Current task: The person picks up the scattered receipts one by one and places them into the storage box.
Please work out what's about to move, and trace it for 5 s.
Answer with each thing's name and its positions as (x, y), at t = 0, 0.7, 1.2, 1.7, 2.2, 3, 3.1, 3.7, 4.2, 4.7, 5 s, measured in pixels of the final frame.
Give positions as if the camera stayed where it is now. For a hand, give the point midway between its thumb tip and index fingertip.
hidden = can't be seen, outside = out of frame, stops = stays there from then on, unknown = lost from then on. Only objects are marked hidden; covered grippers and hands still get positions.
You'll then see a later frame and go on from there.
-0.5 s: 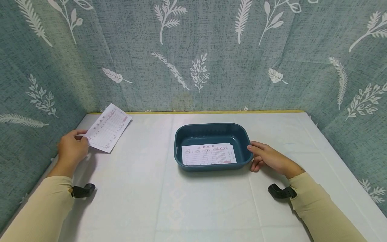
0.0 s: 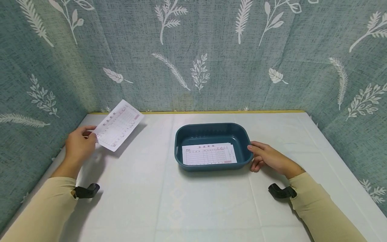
white paper receipt with red print: (119, 126) (133, 127) (139, 127) (148, 129) (156, 131) (167, 131) (169, 132) (175, 134) (182, 135) (187, 138) (190, 139)
left hand: (90, 130) (104, 127) (110, 125) (120, 126) (127, 126) (139, 126) (141, 127) (148, 128) (155, 128) (160, 128) (163, 129)

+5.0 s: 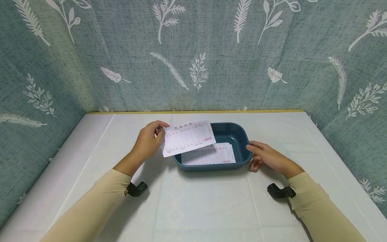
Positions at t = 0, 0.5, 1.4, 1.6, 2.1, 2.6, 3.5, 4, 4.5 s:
white paper receipt with red print: (189, 138) (192, 140) (196, 140) (197, 140) (199, 140) (200, 141) (202, 147) stops
left hand: (162, 129) (166, 130) (170, 131) (171, 131) (173, 131) (175, 132) (180, 135) stops

